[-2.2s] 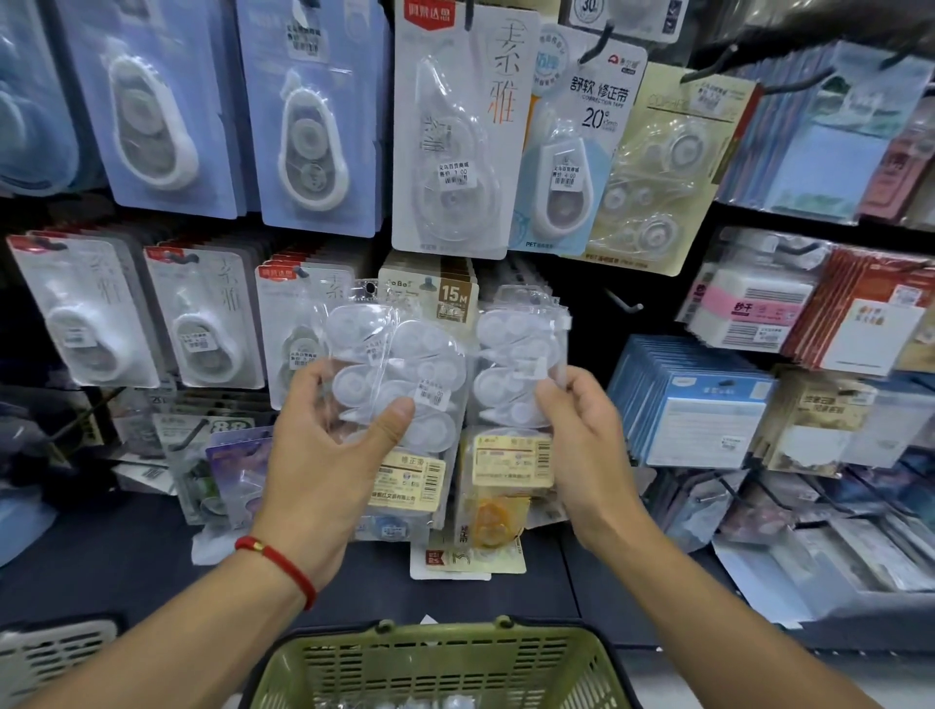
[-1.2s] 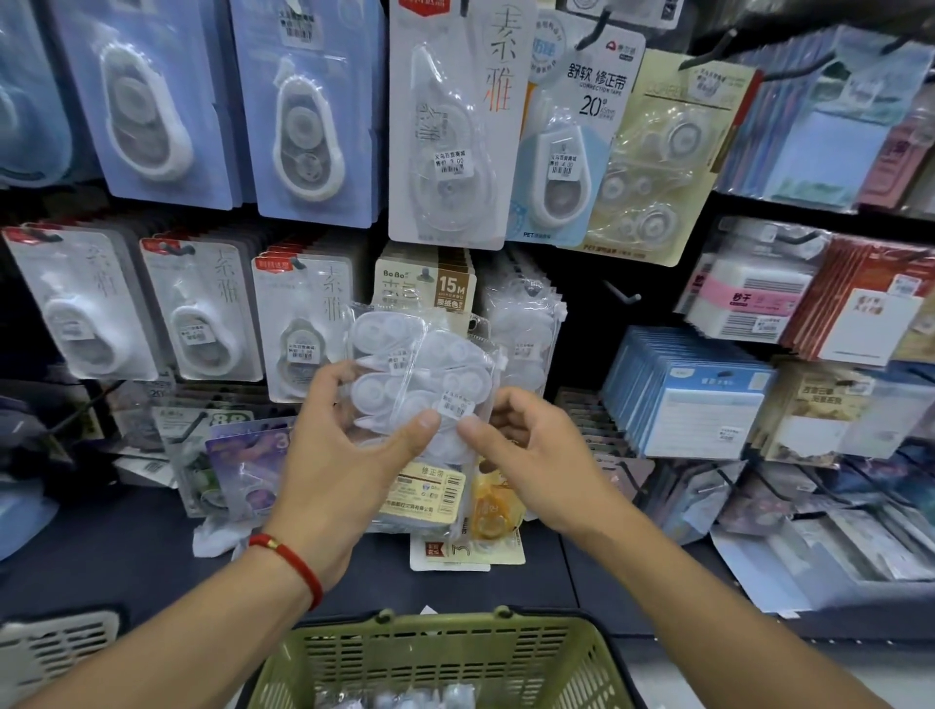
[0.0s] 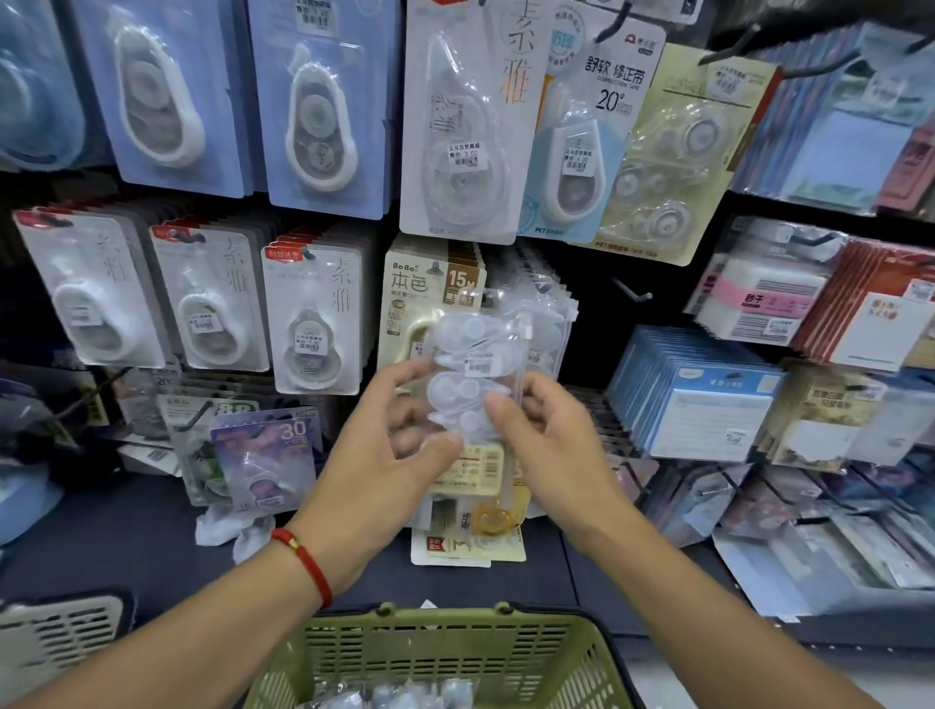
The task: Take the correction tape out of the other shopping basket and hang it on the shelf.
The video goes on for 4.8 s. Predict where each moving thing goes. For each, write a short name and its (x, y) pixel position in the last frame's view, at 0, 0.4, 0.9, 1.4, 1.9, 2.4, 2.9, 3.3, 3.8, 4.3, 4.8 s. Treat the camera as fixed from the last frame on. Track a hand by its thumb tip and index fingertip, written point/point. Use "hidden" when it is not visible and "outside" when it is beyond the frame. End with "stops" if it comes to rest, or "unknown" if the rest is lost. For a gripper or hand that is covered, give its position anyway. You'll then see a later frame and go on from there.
green shopping basket: (441, 665) (441, 665) (441, 665) (441, 665) outside outside outside outside stops
bunch of clear correction tape packs: (473, 398) (538, 376) (532, 420) stops
left hand: (453, 442)/(441, 372) (491, 483)/(485, 386) (422, 456)/(450, 371) (378, 575)/(396, 520) outside/(301, 674) outside/(439, 686) outside/(442, 696) outside outside outside outside
right hand: (491, 393)/(481, 386) (564, 351)/(544, 363) (517, 426)/(502, 360) (582, 557)/(589, 527) outside (700, 704)/(728, 679) outside outside outside outside outside

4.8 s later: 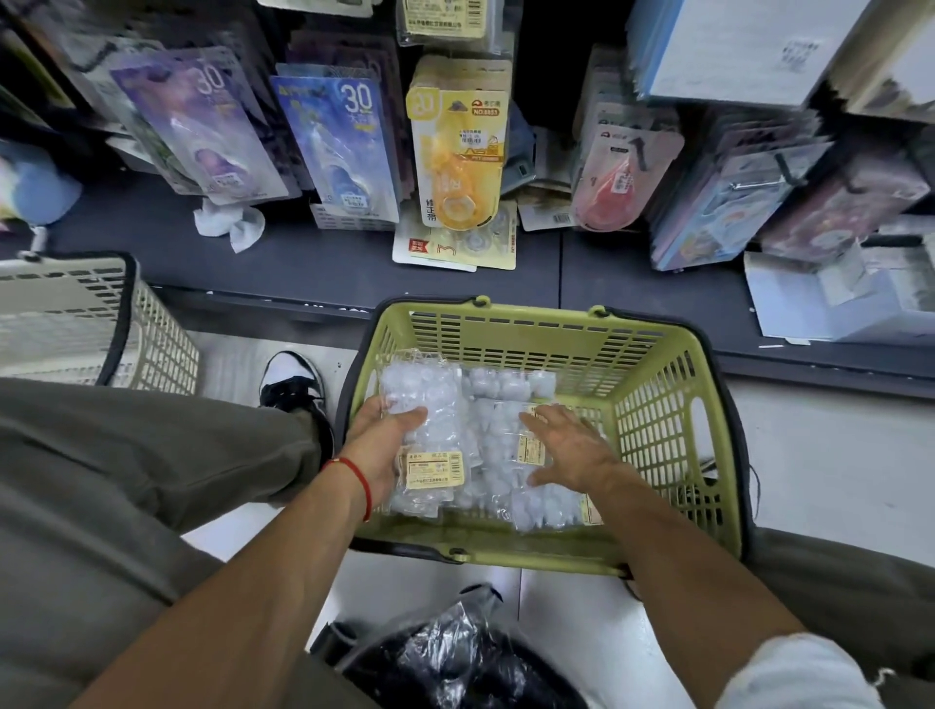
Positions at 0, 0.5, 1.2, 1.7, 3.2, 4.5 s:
bunch of clear correction tape packs: (430, 431) (439, 429) (446, 420) (447, 404) outside outside
clear correction tape pack: hidden hidden (542, 464) (558, 394) outside hidden
left hand: (428, 415)/(412, 400) (440, 414)/(417, 394) (459, 419)/(403, 405) (457, 409)/(430, 384) outside outside
right hand: (528, 478)/(524, 409) (592, 432)/(593, 438) (546, 463)/(569, 437) (559, 422)/(560, 406) outside outside

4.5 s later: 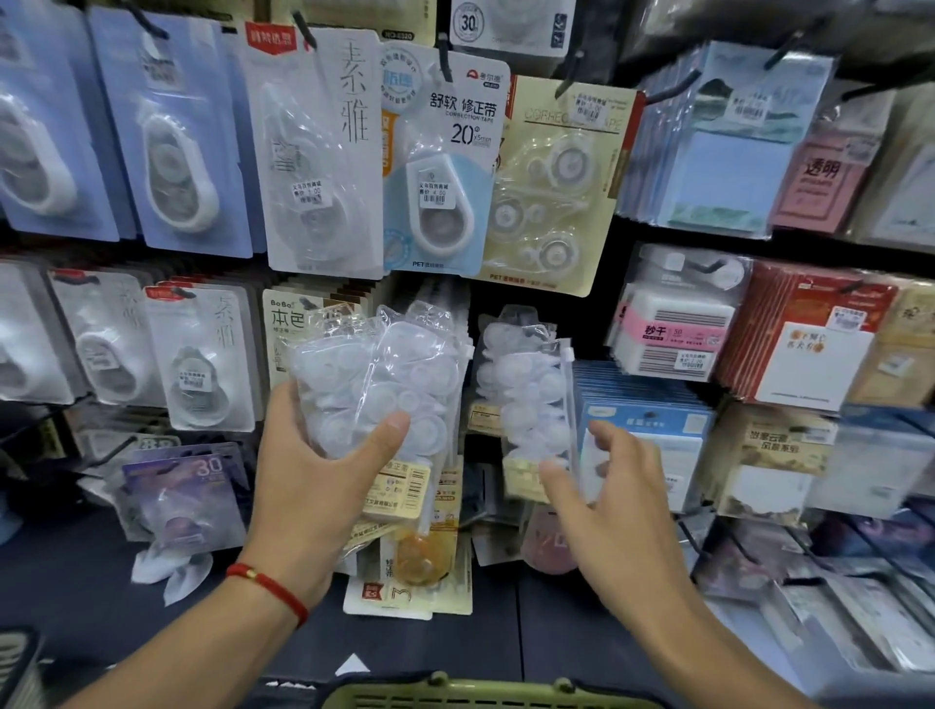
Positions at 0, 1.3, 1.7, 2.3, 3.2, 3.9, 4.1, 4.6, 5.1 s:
bunch of clear correction tape packs: (380, 412) (391, 447) (437, 484) (414, 455) (509, 439) (515, 401) (510, 377) (510, 337) (503, 388)
clear correction tape pack: hidden (523, 427) (519, 367) hidden hidden hidden hidden hidden hidden
left hand: (415, 415)/(348, 363) (409, 426)/(381, 387) (467, 478)/(432, 426) (426, 453)/(417, 400) (464, 508)/(461, 426) (439, 487)/(457, 418) (422, 481)/(448, 402) (388, 502)/(430, 421) outside/(376, 703)
right hand: (549, 461)/(574, 425) (551, 416)/(549, 412) (470, 496)/(473, 497) (541, 410)/(524, 423) (536, 427)/(527, 451) (528, 461)/(530, 408) (480, 464)/(482, 398) (498, 404)/(490, 345) outside

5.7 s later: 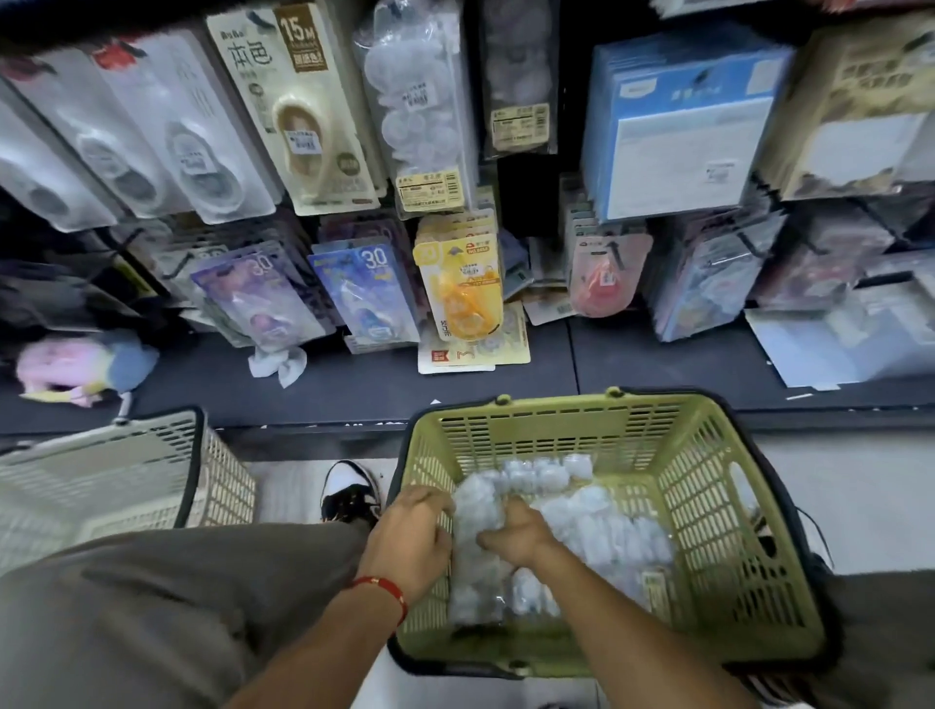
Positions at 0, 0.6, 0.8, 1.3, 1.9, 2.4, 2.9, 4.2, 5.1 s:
bunch of clear correction tape packs: (479, 544) (473, 525) (466, 534) (510, 528) (487, 530) (486, 526) (505, 474) (353, 103) (391, 115)
clear correction tape pack: hidden hidden hidden hidden (593, 537) (613, 516) (612, 483) (532, 97) outside
left hand: (436, 525)/(456, 504) (493, 520)/(478, 504) (493, 525)/(463, 505) (507, 495)/(481, 493) (504, 526)/(471, 514) (506, 522)/(471, 508) (521, 464)/(509, 450) (433, 124)/(331, 95) (459, 152)/(424, 121)
right hand: (476, 537)/(492, 509) (602, 539)/(586, 528) (622, 594)/(603, 568) (550, 503)/(550, 500) (642, 590)/(620, 513) (630, 523)/(609, 500) (611, 447)/(576, 430) (559, 95)/(570, 58) (489, 166)/(489, 159)

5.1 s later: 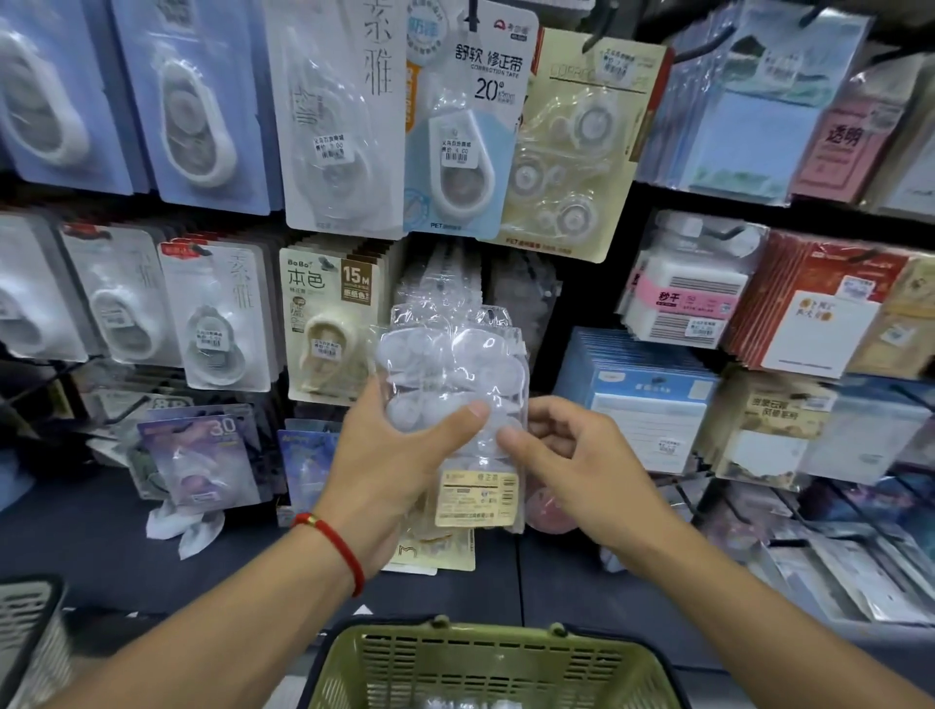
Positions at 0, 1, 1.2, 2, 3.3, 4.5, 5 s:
bunch of clear correction tape packs: (453, 417) (436, 414) (444, 412) (407, 395) (525, 336) (515, 382) (515, 382)
clear correction tape pack: hidden hidden (494, 422) (541, 390) hidden hidden hidden
left hand: (482, 420)/(448, 373) (460, 412)/(431, 374) (480, 414)/(447, 381) (420, 404)/(413, 356) (446, 444)/(460, 370) outside outside
right hand: (500, 429)/(498, 418) (509, 430)/(506, 425) (514, 428)/(514, 433) (562, 387)/(565, 392) (501, 419)/(499, 368) outside outside

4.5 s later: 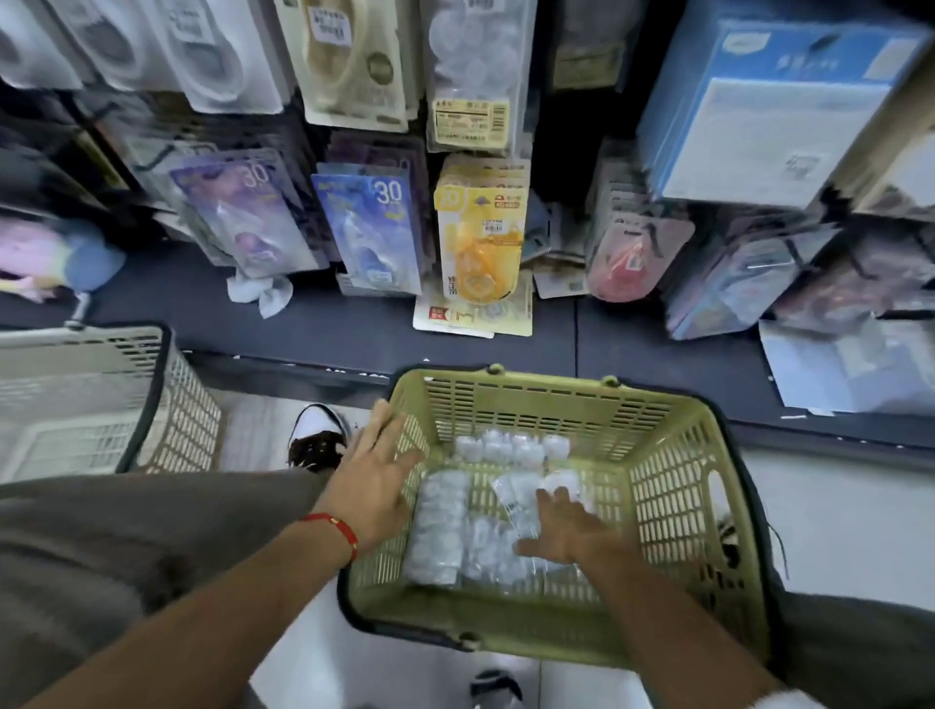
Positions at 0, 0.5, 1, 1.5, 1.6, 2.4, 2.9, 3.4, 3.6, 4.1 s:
bunch of clear correction tape packs: (533, 504) (562, 521) (525, 531) (468, 516) (469, 514) (532, 510) (525, 309) (542, 117) (498, 43) (464, 38)
clear correction tape pack: hidden hidden (609, 552) (576, 508) (574, 503) (590, 486) (591, 300) (669, 108) (659, 52) (631, 50)
left hand: (395, 496)/(422, 448) (423, 496)/(431, 454) (501, 522)/(522, 459) (456, 538)/(449, 521) (457, 535)/(448, 517) (538, 484)/(545, 466) (563, 318)/(531, 275) (548, 160)/(504, 118) (505, 100)/(464, 40) (468, 90)/(418, 37)
right hand: (518, 545)/(543, 487) (574, 540)/(586, 492) (543, 524)/(517, 488) (576, 566)/(599, 496) (581, 554)/(595, 494) (591, 456)/(589, 397) (588, 284)/(604, 278) (669, 91)/(678, 71) (679, 15)/outside (675, 6)/outside

